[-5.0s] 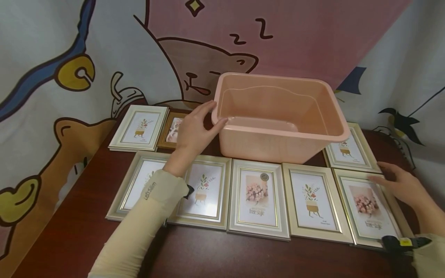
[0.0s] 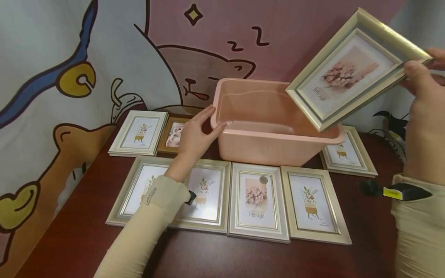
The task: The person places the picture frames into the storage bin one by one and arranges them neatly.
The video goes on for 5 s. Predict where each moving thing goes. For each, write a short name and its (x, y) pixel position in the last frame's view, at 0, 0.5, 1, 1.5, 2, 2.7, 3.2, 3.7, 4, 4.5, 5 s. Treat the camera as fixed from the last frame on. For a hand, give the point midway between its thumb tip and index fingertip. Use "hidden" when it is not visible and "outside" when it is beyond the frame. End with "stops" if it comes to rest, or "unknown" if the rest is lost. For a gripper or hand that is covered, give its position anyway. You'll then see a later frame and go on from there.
gold picture frame with pink bouquet print: hidden (325, 92) (317, 113) (317, 121) (317, 124) stops

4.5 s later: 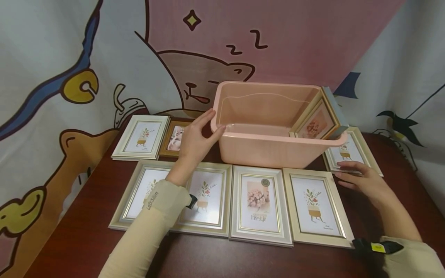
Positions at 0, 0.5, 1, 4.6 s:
cream picture frame with plant print: (316, 207) (316, 207) (317, 210) (337, 89)
right hand: (341, 172) (333, 178) (333, 182) (418, 75)

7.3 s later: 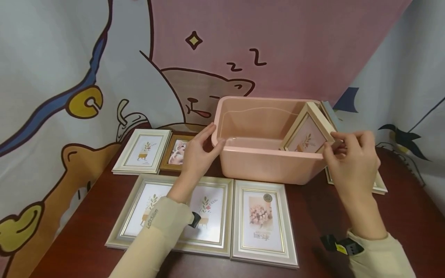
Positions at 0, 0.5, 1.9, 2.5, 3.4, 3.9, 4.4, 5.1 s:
white picture frame with pink bouquet print: (263, 222) (263, 222) (263, 222) (263, 222) (263, 220) (267, 221) (284, 207) (317, 139)
right hand: (339, 137) (335, 138) (317, 178) (292, 187) (289, 193) (300, 189) (334, 178) (394, 120)

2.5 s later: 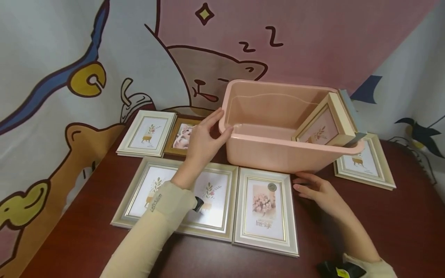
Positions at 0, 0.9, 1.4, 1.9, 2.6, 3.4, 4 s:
white picture frame with pink bouquet print: (265, 209) (268, 211) (273, 213) (294, 201) (337, 133) (347, 83) (326, 105)
right hand: (300, 180) (297, 185) (309, 182) (350, 174) (428, 115) (422, 82) (379, 98)

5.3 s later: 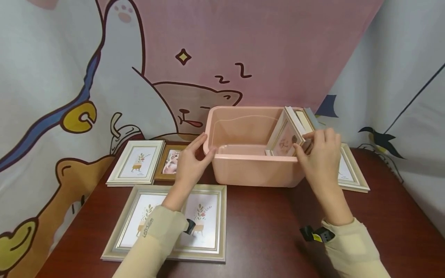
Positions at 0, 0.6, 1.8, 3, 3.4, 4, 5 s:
champagne picture frame with plant print: (199, 220) (199, 220) (199, 220) (202, 226) (203, 229) (231, 226) (283, 153)
right hand: (308, 139) (313, 142) (240, 188) (233, 201) (237, 200) (264, 190) (362, 128)

